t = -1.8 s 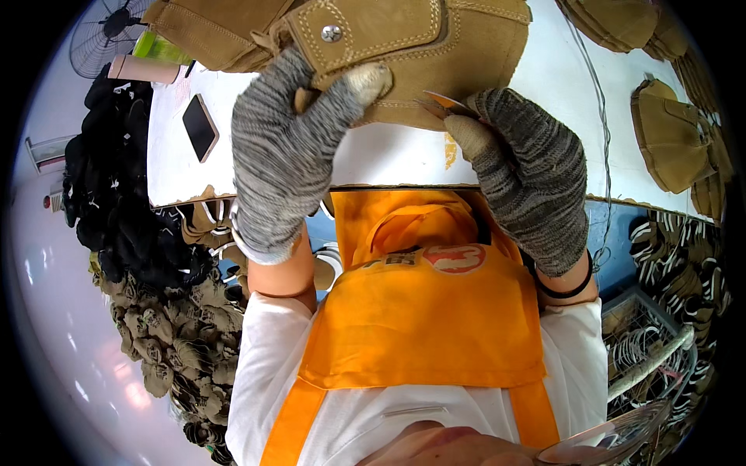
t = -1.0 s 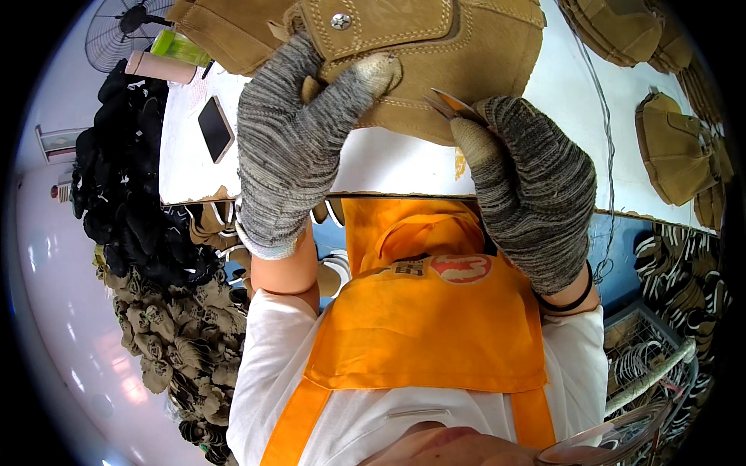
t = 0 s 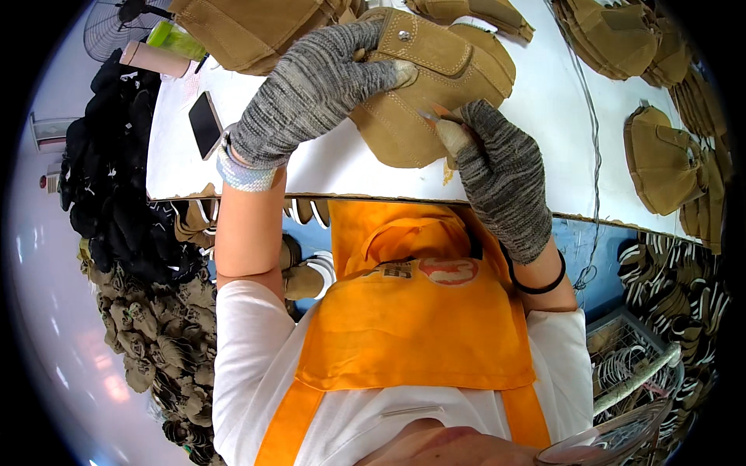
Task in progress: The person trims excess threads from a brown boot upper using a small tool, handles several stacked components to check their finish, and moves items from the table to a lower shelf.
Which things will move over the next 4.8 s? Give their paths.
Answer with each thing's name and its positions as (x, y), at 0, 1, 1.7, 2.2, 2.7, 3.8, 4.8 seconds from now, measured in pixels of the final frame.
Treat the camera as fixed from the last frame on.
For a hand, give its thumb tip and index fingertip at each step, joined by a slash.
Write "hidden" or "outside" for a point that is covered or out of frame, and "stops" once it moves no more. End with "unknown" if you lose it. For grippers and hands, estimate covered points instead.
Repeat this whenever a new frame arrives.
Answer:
brown boot upper with white toe trim: (425, 84) (447, 82) (440, 97) (430, 100) (433, 104) (403, 82) (433, 85)
pink thread snips: (449, 119) (477, 130) (498, 139) (473, 114) (509, 97) hidden (563, 118)
left hand: (413, 82)/(403, 51) (425, 109)/(412, 78) (410, 103)/(404, 74) (401, 103)/(399, 80) (401, 99)/(398, 74) (376, 77)/(359, 47) (412, 57)/(396, 36)
right hand: (445, 131)/(452, 125) (461, 137)/(474, 128) (469, 129)/(475, 112) (439, 127)/(464, 101) (457, 105)/(477, 83) (503, 116)/(505, 93) (449, 104)/(431, 88)

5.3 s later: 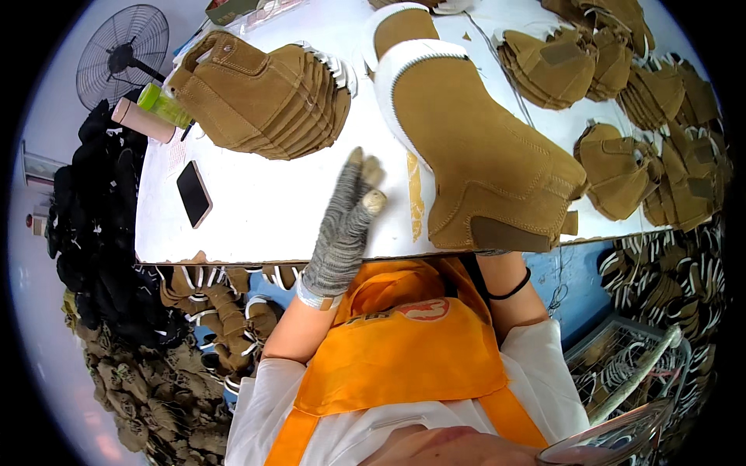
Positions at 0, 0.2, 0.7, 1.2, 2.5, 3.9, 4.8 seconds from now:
brown boot upper with white toe trim: (484, 157) (485, 161) (441, 147) (490, 122) (423, 72) stops
left hand: (372, 193)/(362, 151) (416, 195)/(404, 154) (396, 207)/(420, 164) (495, 225)/(491, 171) (366, 103)/(406, 99) (376, 95)/(407, 87) (362, 93)/(406, 86)
right hand: (462, 184)/(459, 147) (477, 183)/(465, 148) (501, 161)/(479, 132) (515, 186)/(509, 157) (551, 58)/(603, 57) (560, 90)/(597, 84) (608, 50)/(630, 42)

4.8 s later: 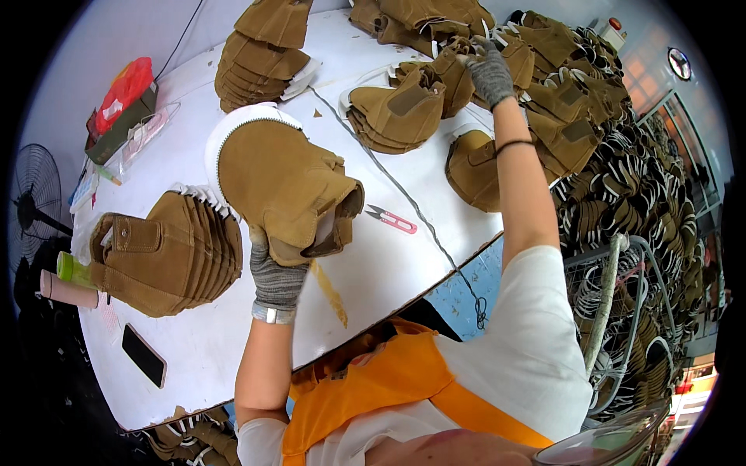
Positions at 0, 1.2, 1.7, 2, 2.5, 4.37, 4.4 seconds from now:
brown boot upper with white toe trim: (283, 184) hidden (281, 188) (280, 187) (287, 187) (335, 209) (335, 209)
right hand: (443, 65)/(463, 44) (450, 68)/(455, 47) (445, 73)/(455, 50) (448, 75)/(456, 50) (450, 55)/(464, 32) (372, 191)/(387, 150) (372, 191)/(387, 150)

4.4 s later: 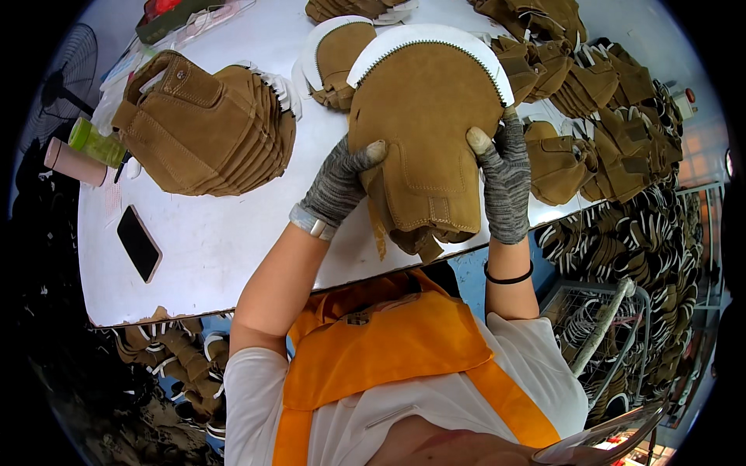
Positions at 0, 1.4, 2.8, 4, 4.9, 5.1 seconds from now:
brown boot upper with white toe trim: (425, 134) (396, 145) (212, 371) (215, 315) (232, 305) (224, 315)
left hand: (381, 141)/(391, 119) (301, 260)/(299, 177) (237, 388)/(191, 375) (256, 355)/(224, 332) (262, 331)/(241, 310) (226, 353)/(230, 315)
right hand: (475, 129)/(490, 102) (488, 153)/(455, 113) (251, 388)/(207, 355) (232, 312)/(203, 261) (440, 149)/(449, 136) (440, 145)/(449, 132)

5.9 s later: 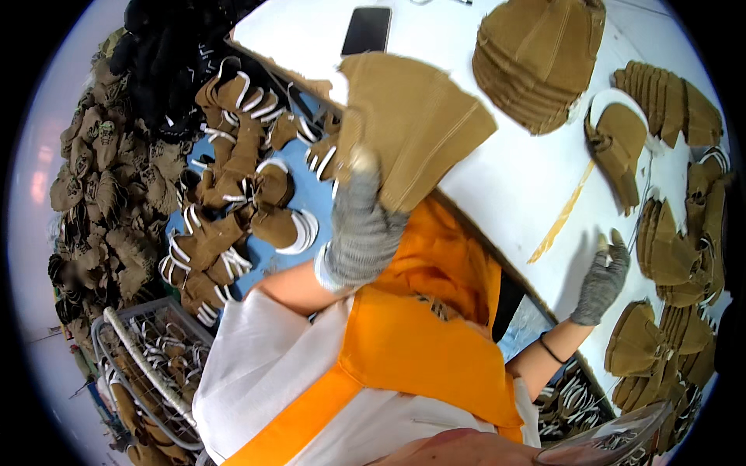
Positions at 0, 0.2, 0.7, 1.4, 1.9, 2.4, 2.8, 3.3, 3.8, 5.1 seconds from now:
brown boot upper with white toe trim: (408, 126) (306, 115) (257, 126) (259, 149) (260, 152) (259, 149) (253, 135) (239, 136) (281, 223) (296, 227)
small white sticker with red arrow: hidden hidden hidden hidden hidden hidden hidden hidden (303, 199) (318, 210)
left hand: (400, 183)/(380, 140) (319, 165)/(302, 131) (264, 152)/(249, 137) (263, 169)/(251, 165) (264, 171)/(253, 164) (263, 169)/(255, 161) (264, 169)/(244, 151) (254, 176)/(246, 152) (269, 198)/(284, 166) (295, 179)/(301, 164)
right hand: (602, 240)/(608, 234) (518, 201)/(523, 187) (387, 1)/outside outside outside outside (293, 28)/(297, 20) (269, 130)/(254, 124) (333, 192)/(305, 191) (347, 223)/(324, 208)

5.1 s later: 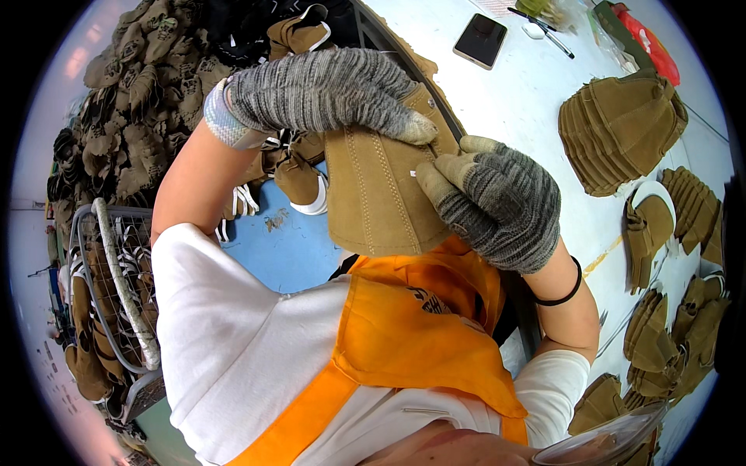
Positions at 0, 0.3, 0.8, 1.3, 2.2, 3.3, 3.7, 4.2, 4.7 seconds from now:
brown boot upper with white toe trim: (385, 181) (384, 180) (386, 173) (387, 166) (386, 172) (495, 183) (665, 329) (677, 385) (662, 336)
small white sticker with red arrow: (414, 174) (413, 174) (414, 165) (415, 155) (416, 165) hidden hidden hidden hidden
left hand: (416, 133)/(410, 123) (410, 140)/(412, 119) (422, 137)/(420, 118) (415, 120)/(421, 107) (407, 132)/(422, 114) (460, 182)/(468, 129) (538, 299)/(546, 289) (514, 302)/(534, 301) (683, 275)/(690, 256)
right hand: (438, 198)/(422, 174) (445, 197)/(422, 183) (448, 192)/(420, 174) (457, 167)/(427, 154) (445, 185)/(424, 163) (461, 226)/(524, 149) (655, 371)/(658, 345) (661, 394)/(659, 410) (627, 411)/(642, 387)

